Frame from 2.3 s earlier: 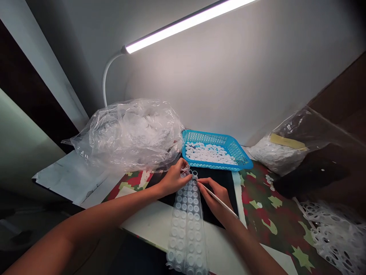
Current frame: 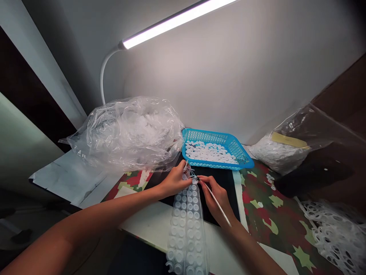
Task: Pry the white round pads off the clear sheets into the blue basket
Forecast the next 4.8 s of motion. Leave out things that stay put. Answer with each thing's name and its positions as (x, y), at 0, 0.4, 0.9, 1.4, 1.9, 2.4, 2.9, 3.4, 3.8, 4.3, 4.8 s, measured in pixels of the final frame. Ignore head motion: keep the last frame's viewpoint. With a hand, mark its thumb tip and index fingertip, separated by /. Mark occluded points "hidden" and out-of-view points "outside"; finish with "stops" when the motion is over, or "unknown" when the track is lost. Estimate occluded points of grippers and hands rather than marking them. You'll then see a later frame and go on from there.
thin white prying stick: (217, 204) (217, 204) (219, 200) (238, 197) (238, 198) (218, 197) (212, 202) (213, 202) (209, 204) (219, 200) (219, 202)
white round pad: (195, 183) (195, 182) (205, 174) (215, 165) hidden hidden hidden hidden hidden hidden hidden
left hand: (191, 179)/(189, 173) (191, 179)/(189, 173) (193, 179)/(189, 173) (194, 177)/(192, 172) (193, 177)/(191, 170) (193, 175)/(192, 167) (192, 174)/(191, 166) (191, 173)/(189, 166) (191, 175)/(188, 166) (190, 176)/(189, 167) (191, 176)/(187, 176)
right hand: (203, 183)/(198, 182) (203, 183)/(199, 181) (201, 185)/(197, 184) (221, 174)/(220, 167) (215, 175)/(214, 173) (198, 184)/(197, 184) (196, 184)/(194, 185) (197, 186)/(194, 187) (195, 185)/(190, 181) (202, 180)/(197, 177) (201, 183)/(197, 179)

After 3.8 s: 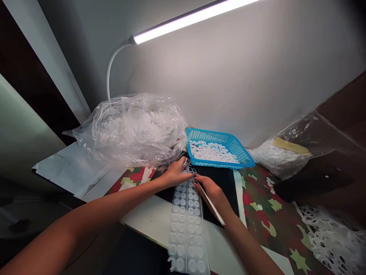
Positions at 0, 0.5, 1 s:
thin white prying stick: (211, 204) (221, 200) (221, 202)
left hand: (193, 174)/(190, 165) (193, 175)/(192, 166) (193, 175)/(189, 175)
right hand: (197, 185)/(192, 180) (205, 180)/(200, 176) (204, 183)/(199, 179)

